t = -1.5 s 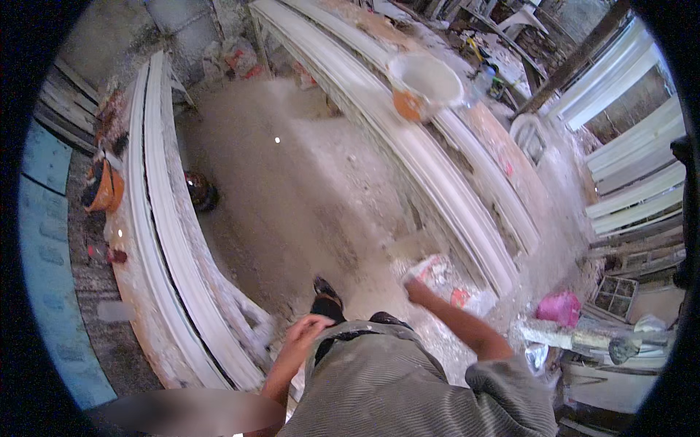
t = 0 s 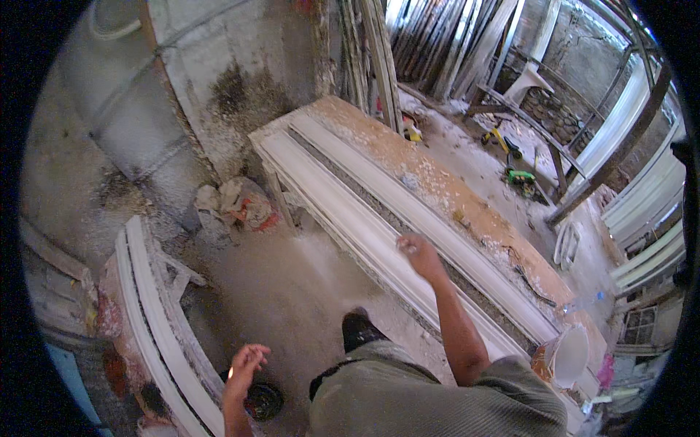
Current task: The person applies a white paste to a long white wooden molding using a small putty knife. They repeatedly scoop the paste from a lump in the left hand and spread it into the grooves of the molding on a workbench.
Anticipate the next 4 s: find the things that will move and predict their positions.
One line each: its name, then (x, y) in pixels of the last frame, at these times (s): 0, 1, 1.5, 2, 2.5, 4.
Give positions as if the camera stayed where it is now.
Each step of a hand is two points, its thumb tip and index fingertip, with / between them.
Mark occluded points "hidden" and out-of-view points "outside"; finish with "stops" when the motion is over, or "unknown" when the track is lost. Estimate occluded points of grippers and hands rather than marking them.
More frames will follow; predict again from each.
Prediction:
small blue putty scraper: (406, 246) (365, 113) (207, 103) (131, 184) (119, 245) (142, 315)
left hand: (260, 354)/(264, 354) (216, 225)/(218, 228) (142, 251)/(145, 253) (131, 282)/(135, 284) (149, 288)/(152, 292) (145, 357)/(145, 354)
right hand: (401, 249)/(401, 242) (359, 114)/(365, 114) (204, 102)/(205, 99) (128, 190)/(130, 188) (120, 245)/(119, 243) (143, 308)/(138, 314)

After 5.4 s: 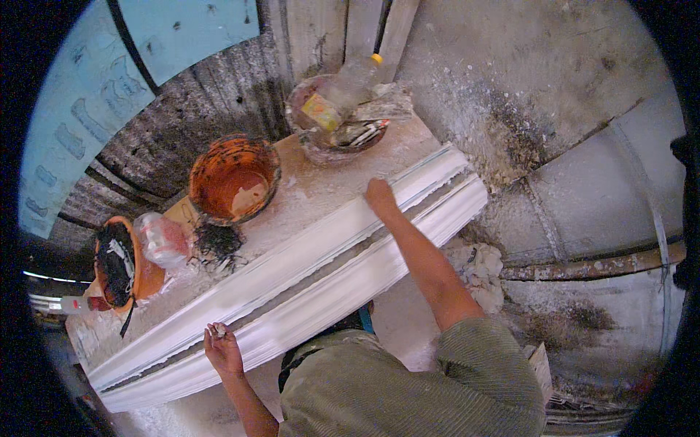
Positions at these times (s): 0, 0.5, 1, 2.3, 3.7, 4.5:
small blue putty scraper: hidden (247, 265) (338, 253) (329, 262) (427, 199) (200, 337)
lump of white paste: (219, 330) (231, 313) (256, 271) (242, 335) (232, 363) (192, 375)
left hand: (204, 330)/(209, 326) (211, 310)/(223, 303) (238, 269)/(246, 262) (229, 326)/(233, 324) (216, 365)/(217, 358) (176, 373)/(182, 366)
right hand: (368, 191)/(371, 189) (245, 275)/(252, 263) (346, 256)/(340, 245) (329, 270)/(332, 271) (430, 207)/(431, 202) (198, 338)/(207, 327)

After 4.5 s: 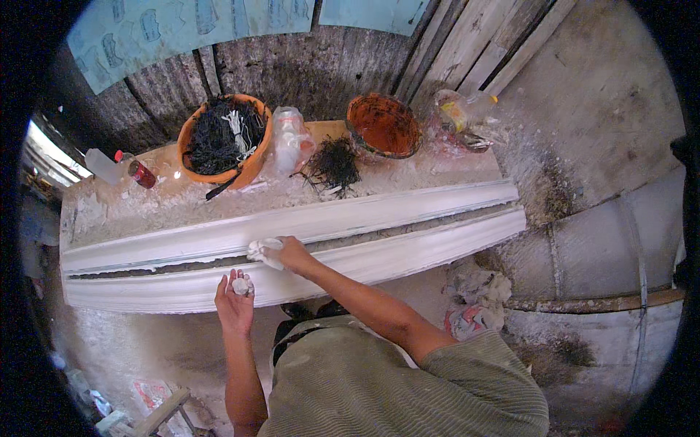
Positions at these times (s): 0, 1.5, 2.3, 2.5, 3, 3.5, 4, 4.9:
small blue putty scraper: (266, 250) (432, 191) (187, 221) (183, 249) (323, 238) (471, 180) (333, 196) (165, 326)
lump of white paste: (242, 285) (239, 294) (176, 322) (182, 311) (223, 258) (222, 291) (183, 351) (167, 322)
left hand: (222, 276)/(233, 272) (209, 285)/(226, 288) (161, 319)/(166, 309) (169, 306)/(176, 295) (210, 260)/(212, 245) (192, 274)/(204, 268) (160, 347)/(162, 336) (160, 317)/(164, 304)
right hand: (265, 250)/(276, 244) (427, 195)/(437, 195) (183, 225)/(194, 219) (177, 258)/(187, 242) (335, 245)/(322, 232) (468, 184)/(471, 182) (331, 203)/(333, 200) (177, 332)/(161, 320)

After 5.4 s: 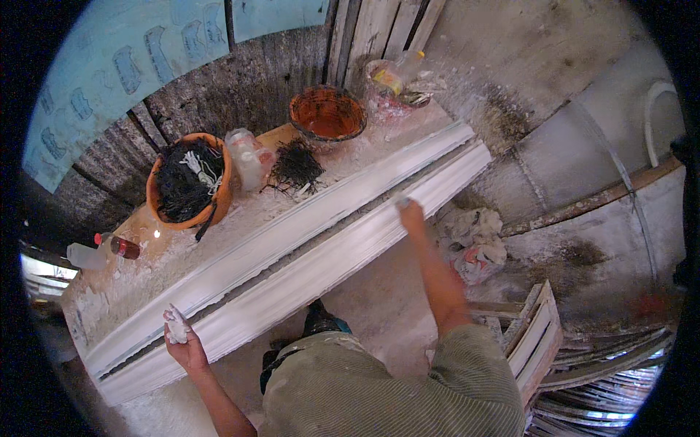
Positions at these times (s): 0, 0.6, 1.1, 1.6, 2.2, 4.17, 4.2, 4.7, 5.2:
small blue putty scraper: (404, 202) (376, 212) (227, 303) (151, 340) (209, 318) (105, 369) (104, 369) (97, 388) (103, 389)
lump of white paste: (177, 328) (187, 346) (165, 374) (166, 395) (132, 358) outside outside (117, 417) (110, 381)
left hand: (166, 326)/(164, 312) (176, 346)/(173, 334) (156, 373)/(153, 363) (157, 395)/(155, 384) (124, 363)/(120, 350) outside outside (115, 418)/(113, 409) (107, 379)/(106, 370)
right hand: (395, 203)/(402, 204) (371, 220)/(381, 217) (223, 312)/(232, 309) (147, 348)/(156, 337) (217, 325)/(207, 316) (107, 373)/(113, 371) (106, 374)/(111, 373) (99, 395)/(96, 384) (112, 398)/(104, 386)

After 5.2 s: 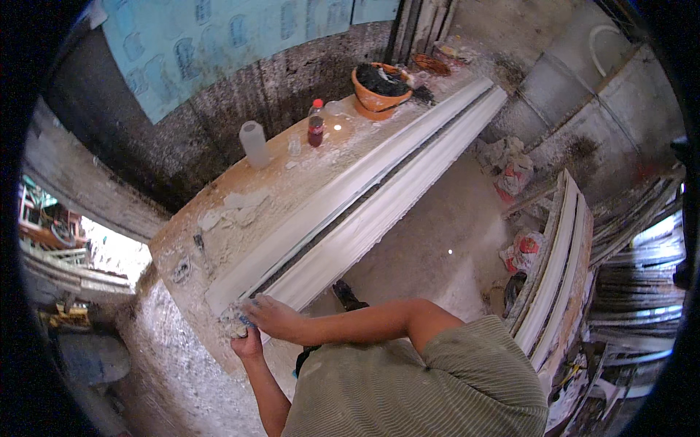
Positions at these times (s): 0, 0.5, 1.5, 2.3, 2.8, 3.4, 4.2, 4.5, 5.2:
small blue putty scraper: (245, 317) (417, 171) (375, 193) (224, 326) (238, 320) (245, 306) (395, 173) (427, 145) (407, 159)
lump of white paste: (233, 326) (180, 322) (211, 358) (227, 338) (205, 366) (219, 384) (243, 308) (287, 257) (304, 213)
left hand: (228, 324)/(229, 310) (190, 319)/(172, 318) (201, 357)/(197, 349) (216, 333)/(223, 327) (194, 369)/(193, 359) (196, 385)/(191, 372) (224, 305)/(228, 290) (269, 251)/(278, 241) (283, 210)/(292, 201)
right hand: (262, 324)/(247, 310) (413, 172)/(421, 173) (377, 200)/(381, 197) (225, 333)/(229, 328) (243, 329)/(245, 319) (254, 309)/(255, 307) (397, 176)/(400, 176) (427, 147)/(428, 148) (405, 162)/(410, 159)

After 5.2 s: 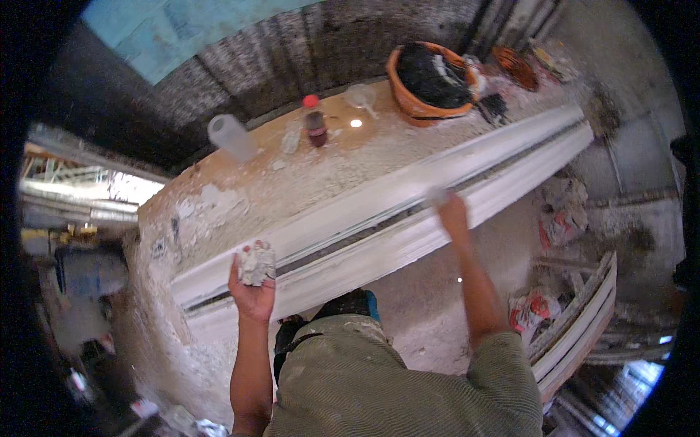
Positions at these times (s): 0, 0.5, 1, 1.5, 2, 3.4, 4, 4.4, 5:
small blue putty scraper: (437, 197) (330, 256) (192, 305) (245, 297) (440, 159) (199, 298) (357, 194) (261, 237) (168, 277)
lump of white paste: (256, 265) (187, 393) (188, 363) (194, 313) (211, 315) (206, 305) (158, 368) (136, 389) (151, 359)
left hand: (232, 257)/(245, 249) (173, 396)/(166, 387) (181, 368)/(178, 356) (202, 315)/(190, 308) (220, 315)/(201, 307) (196, 299)/(200, 288) (139, 362)/(139, 368) (134, 392)/(121, 384) (146, 363)/(140, 352)
right hand: (433, 201)/(442, 197) (325, 262)/(332, 253) (192, 311)/(198, 305) (250, 305)/(245, 292) (434, 162)/(443, 161) (213, 302)/(194, 288) (351, 198)/(363, 194) (257, 241)/(267, 238) (166, 284)/(171, 276)

